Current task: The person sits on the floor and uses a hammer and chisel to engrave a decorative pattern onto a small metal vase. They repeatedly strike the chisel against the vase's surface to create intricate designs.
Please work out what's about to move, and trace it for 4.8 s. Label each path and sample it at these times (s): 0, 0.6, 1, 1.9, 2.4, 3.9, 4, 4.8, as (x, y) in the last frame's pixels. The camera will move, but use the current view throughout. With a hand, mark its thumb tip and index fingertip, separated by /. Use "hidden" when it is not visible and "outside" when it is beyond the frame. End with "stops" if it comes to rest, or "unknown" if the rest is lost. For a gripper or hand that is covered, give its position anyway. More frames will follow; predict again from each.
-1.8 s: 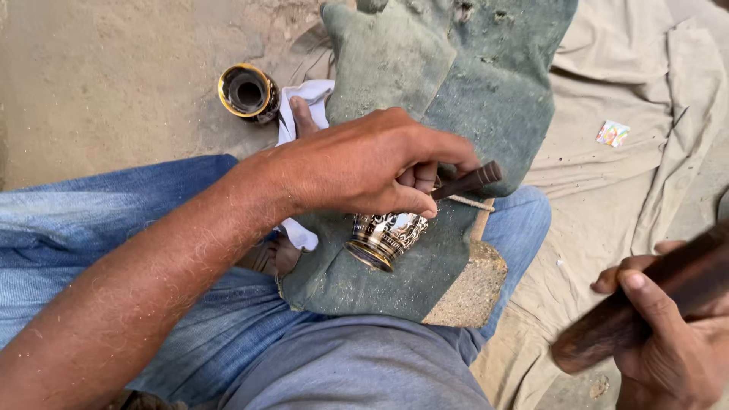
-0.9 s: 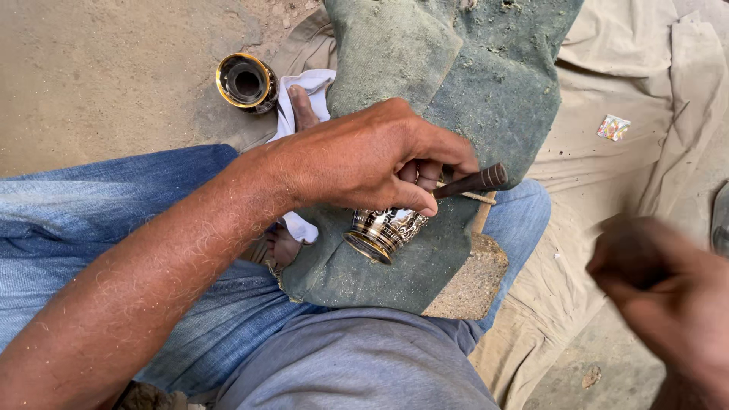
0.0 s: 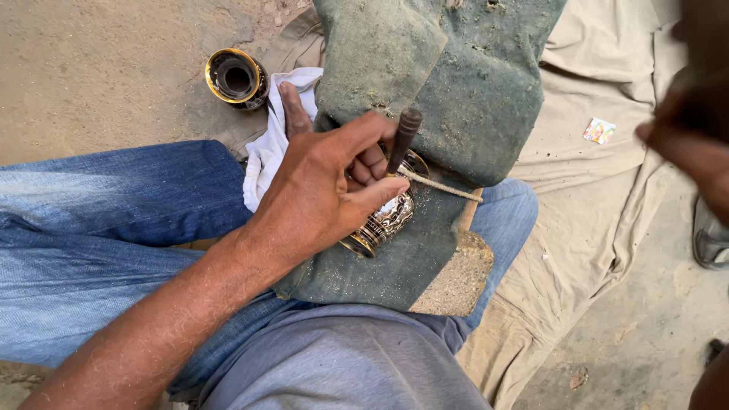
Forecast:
dark metal chisel: (400, 150) (404, 146) (346, 180) (341, 167) hidden (368, 264) (375, 266) (338, 227)
flat wooden mallet stick: (704, 63) (551, 129) (536, 245) (490, 265) (490, 265) hidden hidden hidden
engraved black and gold vase: (383, 208) (383, 208) (383, 208) (382, 189) (392, 194) (395, 190) (394, 189) (386, 195)
left hand: (401, 191)/(399, 147) (402, 187)/(403, 150) (364, 196)/(354, 164) (374, 161)/(348, 147) (380, 165)/(357, 157) (394, 247)/(372, 199) (397, 247)/(375, 201) (345, 210)/(349, 185)
right hand: (640, 132)/(646, 104) (610, 167)/(631, 130) (505, 260)/(527, 242) (398, 283)/(422, 239) (405, 238)/(405, 223) (439, 216)/(467, 168) (473, 238)/(557, 182) (707, 381)/outside

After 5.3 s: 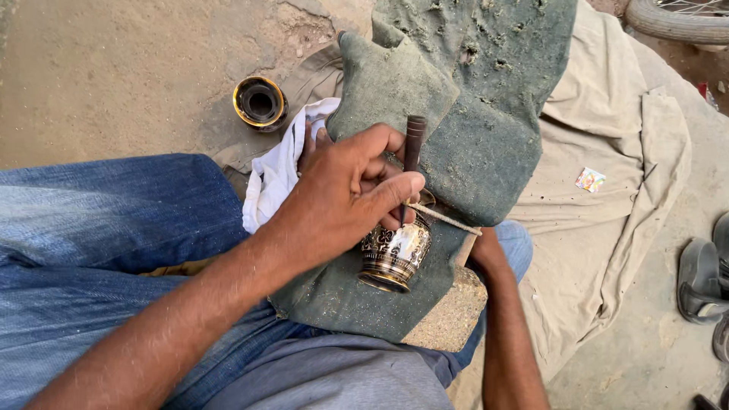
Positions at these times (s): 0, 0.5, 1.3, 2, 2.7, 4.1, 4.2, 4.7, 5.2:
dark metal chisel: (410, 169) (442, 184) (461, 197) (455, 189) (429, 177) (406, 174) (403, 177) (342, 151) (393, 216)
flat wooden mallet stick: hidden (537, 244) (596, 217) (597, 205) (706, 130) (625, 32) (545, 113) (705, 224) (481, 330)
left hand: (416, 185)/(413, 169) (433, 212)/(446, 163) (441, 225)/(476, 178) (440, 223)/(458, 178) (430, 208)/(433, 168) (412, 209)/(401, 169) (412, 209)/(400, 177) (396, 181)/(365, 118) (415, 263)/(394, 173)
right hand: (429, 213)/(433, 183) (496, 257)/(502, 223) (577, 278)/(606, 238) (612, 249)/(625, 207) (636, 207)/(659, 209) (600, 123)/(612, 94) (593, 139)/(588, 93) (648, 189)/(663, 189) (459, 339)/(486, 305)

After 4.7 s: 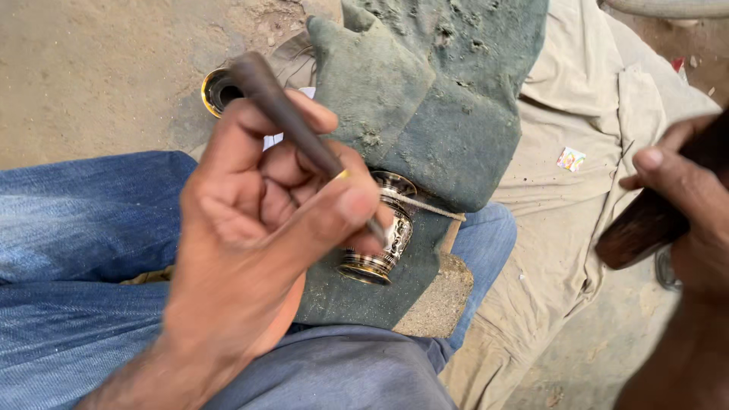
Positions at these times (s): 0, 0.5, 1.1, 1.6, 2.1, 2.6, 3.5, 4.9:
dark metal chisel: (312, 148) (375, 206) (347, 196) (354, 212) (364, 212) (379, 228) (439, 171) (455, 189)
flat wooden mallet stick: (672, 199) (468, 311) (477, 297) (477, 297) (477, 297) (528, 273) (629, 225) (646, 199)
engraved black and gold vase: (378, 229) (378, 229) (388, 225) (390, 233) stops
worn green cloth: (412, 142) (412, 142) (412, 142) (421, 145) (428, 156) (403, 126) stops
left hand: (368, 176)/(334, 112) (399, 252)/(373, 164) (391, 220)/(362, 172) (403, 226)/(373, 172) (403, 232)/(383, 184) (366, 239)/(380, 215) (434, 202)/(440, 160) (438, 219)/(471, 171)
right hand: (620, 167)/(634, 166) (447, 321)/(472, 287) (479, 269)/(504, 237) (422, 89)/(450, 52) (565, 114)/(597, 73) (405, 193)/(414, 164) (538, 274)/(557, 252) (564, 258)/(580, 227)

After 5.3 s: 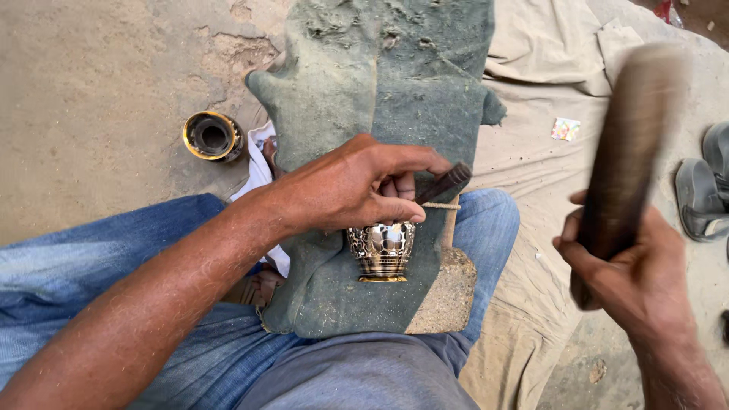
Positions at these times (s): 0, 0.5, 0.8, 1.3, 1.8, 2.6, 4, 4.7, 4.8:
dark metal chisel: (436, 189) (439, 196) (438, 198) (436, 202) (435, 193) (429, 180) (430, 184) (368, 174) (369, 173)
flat wooden mallet stick: (627, 177) (556, 219) (587, 201) (586, 234) (632, 227) (633, 155) (629, 213) (627, 71) (629, 44)
left hand: (422, 221)/(449, 174) (418, 227)/(454, 181) (420, 228)/(456, 180) (419, 230)/(460, 189) (420, 222)/(454, 175) (422, 213)/(436, 173) (417, 213)/(428, 184) (387, 197)/(369, 184) (388, 195)/(370, 182)
right hand: (566, 244)/(571, 211) (567, 251)/(579, 224) (559, 256)/(575, 229) (558, 257)/(572, 235) (562, 249)/(590, 228) (575, 222)/(599, 183) (567, 215)/(600, 169) (622, 145)/(652, 145) (613, 108)/(644, 101)

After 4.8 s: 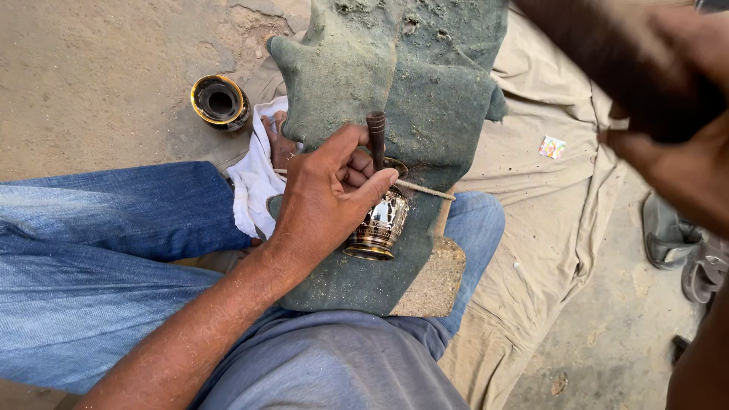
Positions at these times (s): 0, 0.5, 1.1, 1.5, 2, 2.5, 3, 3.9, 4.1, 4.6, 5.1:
dark metal chisel: (377, 151) (382, 149) (169, 158) (341, 247) (357, 247) (384, 174) (375, 176) (373, 168) (381, 174) stops
flat wooden mallet stick: (621, 63) (551, 59) (461, 293) (463, 284) (466, 269) (471, 246) (507, 208) (617, 90) (526, 143) (585, 107) (538, 137)
left hand: (393, 175)/(377, 160) (403, 170)/(385, 162) (187, 179)/(170, 148) (344, 260)/(345, 233) (352, 256)/(364, 228) (391, 202)/(388, 173) (387, 199)/(376, 152) (389, 190)/(370, 145) (394, 190)/(380, 149) (395, 194)/(381, 148) (391, 194)/(374, 148)
right hand: (601, 121)/(628, 118) (632, 117)/(620, 26) (445, 309)/(470, 280) (411, 284)/(420, 265) (430, 274)/(443, 253) (431, 177)/(425, 162) (472, 206)/(469, 187) (572, 138)/(573, 126) (564, 139)/(563, 122) (574, 136)/(566, 102) (565, 149)/(543, 113)

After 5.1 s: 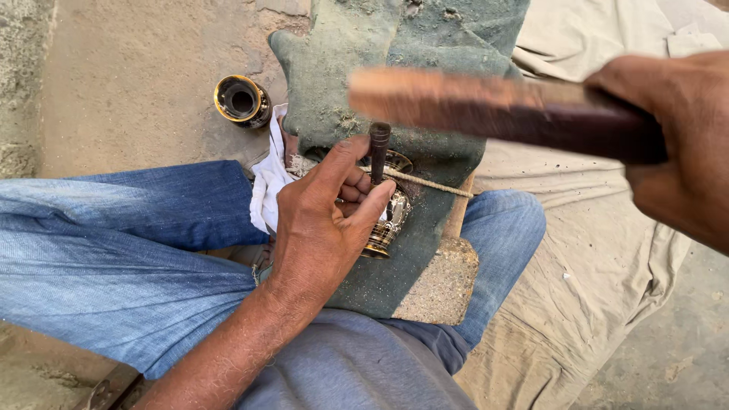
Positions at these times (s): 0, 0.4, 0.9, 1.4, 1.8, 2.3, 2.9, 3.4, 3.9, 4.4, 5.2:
dark metal chisel: (377, 165) (381, 170) (384, 171) (389, 169) (391, 171) (395, 173) (366, 153) (367, 154) (375, 156) (380, 158) (388, 157)
flat wooden mallet stick: (513, 112) (508, 131) (516, 100) (614, 81) (588, 77) (552, 123) (693, 69) (524, 39) (561, 55) (519, 71) (593, 81)
left hand: (389, 189)/(369, 139) (391, 194)/(376, 145) (391, 196)/(380, 140) (395, 198)/(391, 147) (391, 201)/(387, 149) (393, 204)/(394, 152) (387, 174)/(367, 150) (381, 177)/(363, 130) (387, 183)/(373, 129) (389, 187)/(377, 134) (392, 190)/(390, 132)
right hand: (606, 137)/(576, 94) (601, 147)/(568, 109) (606, 156)/(597, 120) (614, 157)/(612, 115) (598, 164)/(610, 120) (594, 188)/(600, 143) (631, 152)/(644, 154) (638, 127)/(594, 71) (623, 131)/(580, 99) (586, 126)/(570, 92) (596, 155)/(596, 119)

